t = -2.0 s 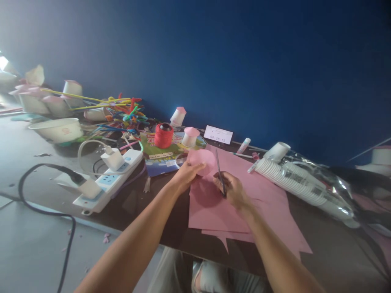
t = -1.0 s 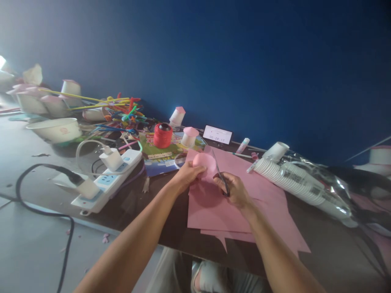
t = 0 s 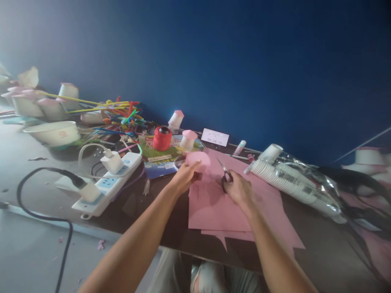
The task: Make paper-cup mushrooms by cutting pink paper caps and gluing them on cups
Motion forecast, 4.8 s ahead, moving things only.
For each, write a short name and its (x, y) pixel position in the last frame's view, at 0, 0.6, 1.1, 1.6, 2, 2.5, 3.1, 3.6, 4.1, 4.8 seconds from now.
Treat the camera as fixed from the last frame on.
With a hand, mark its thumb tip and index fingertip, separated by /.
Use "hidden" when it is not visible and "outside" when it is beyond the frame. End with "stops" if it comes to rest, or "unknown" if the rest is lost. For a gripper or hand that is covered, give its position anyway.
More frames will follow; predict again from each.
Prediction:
black-handled scissors: (225, 172) (225, 177) (220, 179) (234, 188) stops
pink paper circle: (199, 161) (198, 161) (200, 163) (208, 167) (211, 165) (223, 163) (229, 160) (226, 160) (231, 158) (230, 159)
pink paper offcut: (189, 160) (186, 161) (185, 161) (190, 160) (192, 158) (201, 161) (195, 158) (197, 161) (207, 169) (208, 176)
left hand: (202, 161)/(203, 163) (201, 160)/(201, 163) (203, 162)/(203, 166) (210, 165)/(209, 175) (209, 165)/(203, 172) (193, 156)/(192, 163) (186, 155)/(184, 150) (185, 160)/(186, 150) (199, 166)/(202, 162) (187, 162)/(190, 158)
right hand: (221, 179)/(226, 172) (224, 179)/(223, 175) (223, 183)/(221, 175) (214, 164)/(217, 173) (218, 162)/(220, 171) (232, 160)/(231, 168) (237, 159)/(234, 164) stops

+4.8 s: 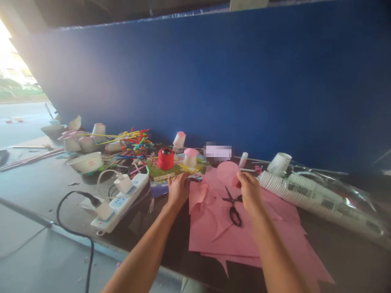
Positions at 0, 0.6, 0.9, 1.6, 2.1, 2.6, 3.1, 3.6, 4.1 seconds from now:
pink paper circle: (229, 173) (226, 175) (225, 175) (230, 173) (225, 175) (219, 178) (217, 182) (215, 183) (216, 186)
thin white tape roll: (192, 177) (176, 169) (188, 173) (189, 183) (190, 183) (185, 185) (179, 183) stops
left hand: (188, 179)/(191, 174) (172, 171)/(172, 168) (184, 171)/(183, 169) (185, 173)/(186, 172) (184, 174)/(187, 174) (187, 174)/(190, 172) (216, 175)/(213, 184) (203, 175)/(204, 173) (205, 176)/(205, 172)
right hand: (237, 172)/(236, 178) (234, 173)/(233, 179) (234, 173)/(233, 179) (239, 173)/(237, 181) (234, 173)/(234, 182) (227, 175)/(227, 182) (225, 175)/(224, 181) (223, 180)/(222, 176) (225, 179)/(222, 176)

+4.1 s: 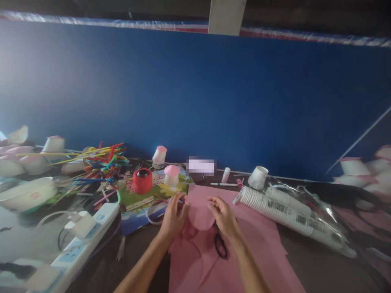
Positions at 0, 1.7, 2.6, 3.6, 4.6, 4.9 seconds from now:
black-handled scissors: (220, 238) (220, 238) (229, 224) (246, 226) stops
pink paper circle: (200, 214) (200, 216) (196, 208) (203, 229) stops
white and pink glue stick: (225, 175) hidden (238, 213) (217, 211) (212, 213) (212, 213)
left hand: (188, 203)/(188, 196) (190, 212)/(195, 201) (187, 206)/(189, 197) (204, 249)/(202, 219) (206, 252)/(203, 219) (207, 254)/(203, 217)

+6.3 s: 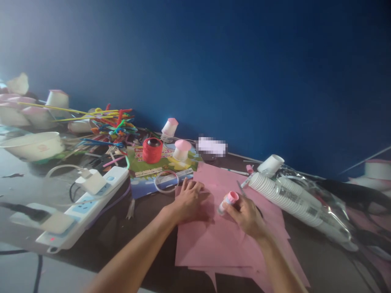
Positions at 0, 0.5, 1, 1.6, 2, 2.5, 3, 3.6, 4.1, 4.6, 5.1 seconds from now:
pink paper circle: (211, 204) (208, 204) (209, 205) (213, 200) (215, 200) (213, 200) (213, 200) (215, 210) (217, 201) (214, 196) (210, 195)
white and pink glue stick: (229, 201) (225, 199) (240, 190) (245, 182) (242, 181) (237, 182) (237, 183) (237, 183) (237, 184) (250, 160) (235, 156)
left hand: (212, 224)/(211, 199) (212, 223)/(212, 198) (212, 224)/(212, 195) (205, 208)/(210, 185) (202, 204)/(215, 184) (208, 215)/(208, 187) (208, 214)/(208, 188) (207, 201)/(210, 200) (209, 188)/(205, 188) (207, 187)/(203, 186) (206, 184)/(201, 184)
right hand: (227, 201)/(227, 203) (223, 201)/(222, 199) (238, 192)/(238, 185) (237, 190)/(244, 175) (238, 189)/(236, 179) (233, 195)/(232, 184) (231, 190)/(229, 187) (236, 189)/(233, 186) (241, 190)/(242, 182) (243, 161)/(244, 161) (232, 159)/(238, 157)

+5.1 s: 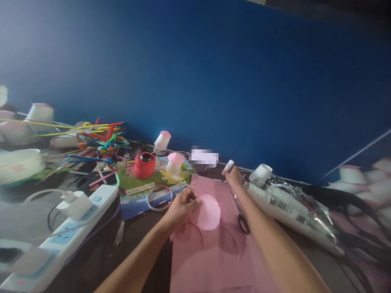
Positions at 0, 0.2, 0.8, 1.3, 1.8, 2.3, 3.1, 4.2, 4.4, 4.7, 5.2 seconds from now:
black-handled scissors: (241, 216) (241, 216) (241, 216) (241, 216) (244, 220) (244, 218) (219, 225) (214, 223) stops
pink paper circle: (206, 212) (205, 212) (208, 214) (206, 192) (205, 193) (205, 195) (197, 186) (201, 188) stops
left hand: (201, 200)/(197, 200) (202, 199)/(197, 199) (204, 199)/(201, 200) (204, 201)/(202, 204) (199, 197)/(197, 197) (198, 197)/(197, 198) (192, 191)/(191, 194) (196, 194)/(195, 195) stops
right hand: (226, 171)/(231, 169) (230, 177)/(228, 179) (217, 214)/(220, 221) (227, 202)/(223, 202) (246, 222)/(248, 221) (245, 221)/(247, 216) (219, 226)/(214, 220) (213, 229)/(209, 220) (212, 228)/(209, 221) (212, 228)/(210, 225) (211, 230)/(208, 220)

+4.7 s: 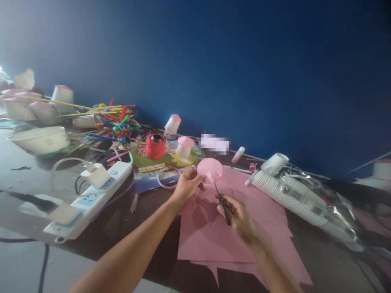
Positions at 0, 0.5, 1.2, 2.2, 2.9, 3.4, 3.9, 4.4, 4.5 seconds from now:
black-handled scissors: (221, 199) (220, 200) (220, 200) (235, 195) (233, 201) stops
pink paper circle: (210, 170) (210, 170) (210, 170) (206, 166) (217, 179) (220, 183) stops
left hand: (206, 175)/(202, 176) (205, 175)/(202, 176) (205, 175)/(201, 176) (201, 170)/(198, 172) (209, 181)/(208, 181) (213, 186)/(210, 183) (214, 183)/(211, 184) (215, 184)/(209, 194) (215, 185)/(210, 194)
right hand: (218, 206)/(216, 204) (216, 207)/(215, 199) (217, 207)/(215, 198) (234, 203)/(234, 191) (236, 181)/(231, 180) (229, 186)/(230, 192) (227, 184)/(224, 187) stops

